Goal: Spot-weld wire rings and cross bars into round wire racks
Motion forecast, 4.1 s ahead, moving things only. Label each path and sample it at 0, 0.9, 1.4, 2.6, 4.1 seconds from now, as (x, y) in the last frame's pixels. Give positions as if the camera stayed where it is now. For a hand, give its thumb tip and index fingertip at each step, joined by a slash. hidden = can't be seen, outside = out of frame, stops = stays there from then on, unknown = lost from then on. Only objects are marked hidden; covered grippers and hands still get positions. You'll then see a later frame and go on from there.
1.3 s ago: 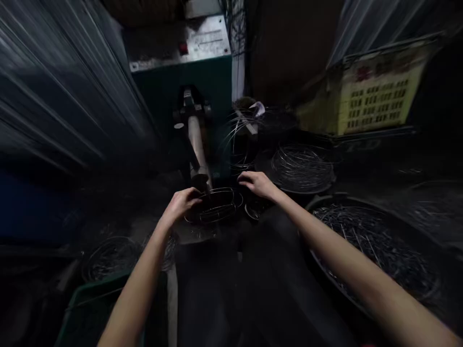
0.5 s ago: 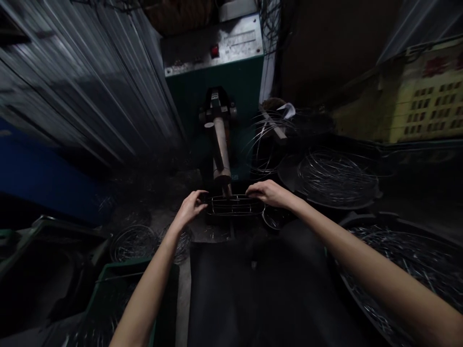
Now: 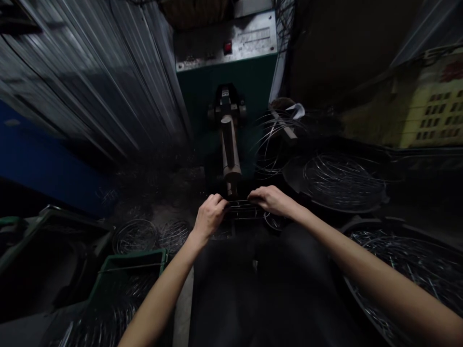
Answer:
round wire rack: (237, 209) (241, 241) (244, 243) (235, 211) (236, 207)
left hand: (229, 206)/(227, 205) (235, 250)/(240, 247) (236, 251)/(241, 248) (225, 201)/(228, 201) (227, 193)/(227, 194)
right hand: (252, 200)/(247, 202) (265, 242)/(259, 245) (264, 243)/(259, 245) (248, 201)/(243, 203) (248, 193)/(244, 193)

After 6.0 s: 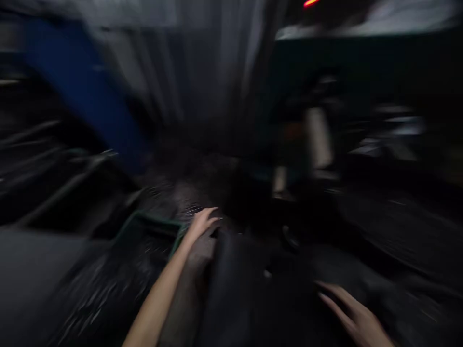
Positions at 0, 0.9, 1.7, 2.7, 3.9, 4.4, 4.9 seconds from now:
round wire rack: hidden (419, 210) (370, 284) (333, 203) (278, 242) (273, 236) (270, 233)
left hand: (216, 219)/(218, 212) (232, 226)/(232, 225) (289, 266)/(278, 229) (277, 216)/(256, 181) (265, 203)/(281, 203) (258, 204)/(264, 194) (250, 202)/(258, 193)
right hand: (318, 283)/(316, 270) (433, 204)/(434, 201) outside (431, 214)/(402, 196) (325, 203)/(318, 189) (319, 206)/(314, 197) (305, 195)/(306, 194)

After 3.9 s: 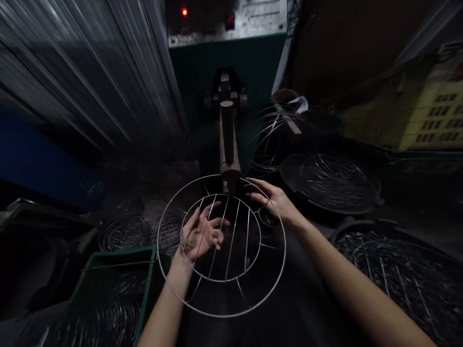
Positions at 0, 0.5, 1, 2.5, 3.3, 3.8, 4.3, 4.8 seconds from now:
round wire rack: (221, 242) (215, 238) (212, 237) (207, 229) (206, 224) (210, 234) (205, 226) (201, 216)
left hand: (202, 208)/(221, 201) (191, 213)/(204, 198) (184, 213)/(198, 199) (194, 223)/(190, 211) (199, 227)/(205, 209) (226, 245)/(206, 227) (228, 238)/(202, 223) (226, 223)/(200, 214)
right hand: (254, 191)/(248, 178) (248, 195)/(247, 187) (236, 188)/(239, 186) (238, 184)/(241, 186) (261, 223)/(258, 211) (243, 191)/(247, 191) (252, 203)/(250, 191) (238, 187)/(243, 189)

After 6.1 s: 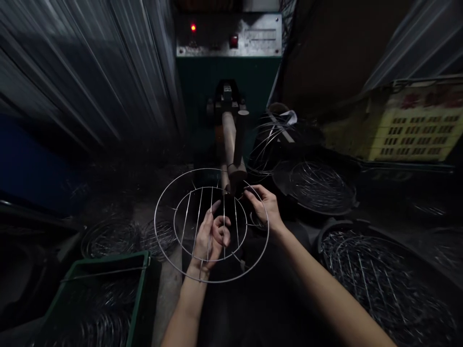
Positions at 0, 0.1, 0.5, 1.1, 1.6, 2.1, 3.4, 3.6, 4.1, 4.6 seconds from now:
round wire rack: (211, 225) (210, 224) (208, 219) (211, 227) (208, 220) (207, 218) (204, 213) (203, 212) (203, 209) (203, 209)
left hand: (214, 214)/(219, 202) (213, 213)/(218, 201) (213, 210)/(216, 198) (220, 207)/(227, 208) (214, 201)/(218, 202) (211, 196)/(213, 197) (198, 197)/(196, 199) (198, 196)/(198, 198) (196, 193)/(196, 197) (202, 193)/(197, 196)
right hand: (247, 192)/(245, 191) (244, 190)/(242, 189) (240, 186)/(238, 186) (257, 209)/(255, 204) (244, 188)/(243, 189) (255, 209)/(253, 199) (247, 201)/(245, 200) (243, 194)/(242, 192) (241, 189)/(240, 187) (246, 189)/(242, 184)

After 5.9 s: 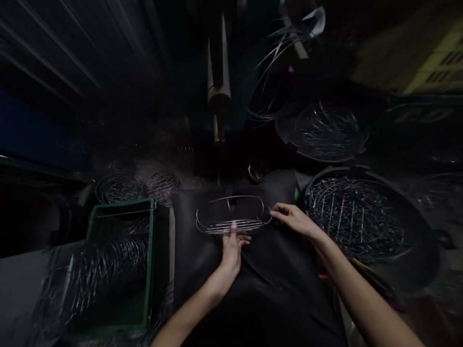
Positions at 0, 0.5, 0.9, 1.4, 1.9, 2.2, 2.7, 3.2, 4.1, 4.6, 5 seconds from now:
thin wire ring: hidden hidden (282, 80) (277, 147) (293, 119) (307, 97) (323, 25) (319, 103) (309, 159) (254, 239) (241, 232)
right hand: (270, 215)/(274, 219) (284, 61)/(280, 54) (303, 67)/(300, 74) (306, 148)/(300, 149) (320, 94)/(316, 97) (354, 42)/(327, 61) outside/(392, 2) (370, 87)/(372, 93) unknown

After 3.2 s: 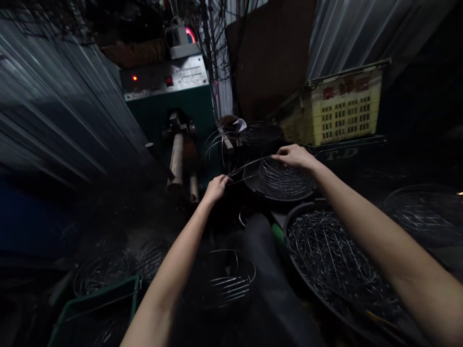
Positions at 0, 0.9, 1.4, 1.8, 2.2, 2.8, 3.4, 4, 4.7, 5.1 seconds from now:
round wire rack: (221, 280) (221, 280) (221, 280) (221, 280) (221, 280) (221, 277) (203, 234) (198, 220) (198, 216) (198, 216)
thin wire ring: (251, 169) (248, 210) (206, 295) (208, 292) (215, 279) (213, 260) (195, 227) (188, 210) stops
left hand: (228, 178)/(232, 183) (240, 236)/(236, 232) (173, 285)/(176, 258) (183, 286)/(193, 272) (196, 266)/(200, 264) (199, 259)/(202, 262) (184, 231)/(186, 239) (177, 209)/(179, 217) (180, 205)/(181, 214) (180, 203)/(180, 212)

